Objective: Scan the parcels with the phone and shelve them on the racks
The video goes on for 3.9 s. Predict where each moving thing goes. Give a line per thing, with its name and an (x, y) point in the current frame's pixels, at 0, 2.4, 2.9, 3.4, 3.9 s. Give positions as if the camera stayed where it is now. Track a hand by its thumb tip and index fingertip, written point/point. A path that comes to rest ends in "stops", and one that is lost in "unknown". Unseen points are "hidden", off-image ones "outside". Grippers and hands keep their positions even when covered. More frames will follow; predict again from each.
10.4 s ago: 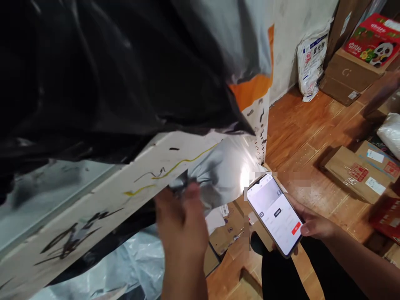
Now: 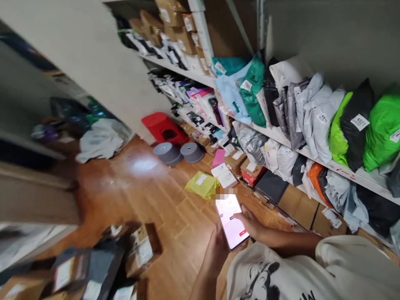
smartphone: (232, 220) outside outside hidden hidden
right hand: (232, 217)/(232, 213) outside outside unknown

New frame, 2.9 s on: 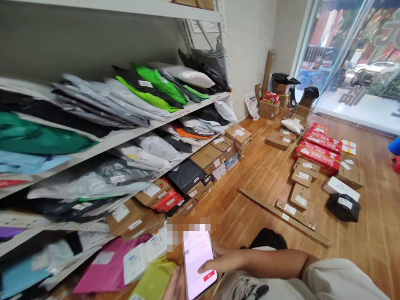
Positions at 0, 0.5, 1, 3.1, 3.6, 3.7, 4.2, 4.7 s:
smartphone: (199, 261) (287, 234) (339, 244) outside hidden hidden hidden hidden
right hand: (192, 280)/(186, 262) (291, 245)/(277, 232) (349, 253)/(332, 241) unknown

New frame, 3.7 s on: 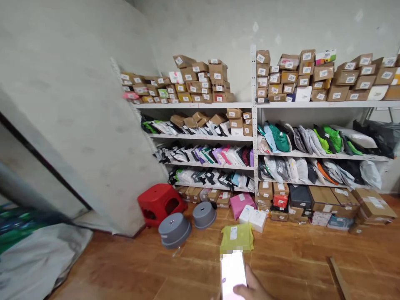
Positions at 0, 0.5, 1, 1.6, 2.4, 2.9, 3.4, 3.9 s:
smartphone: (233, 277) (248, 268) (252, 265) (253, 261) (251, 258) (250, 256) stops
right hand: (229, 292)/(230, 274) (250, 268)/(247, 249) (260, 268)/(251, 260) (258, 269)/(251, 260) unknown

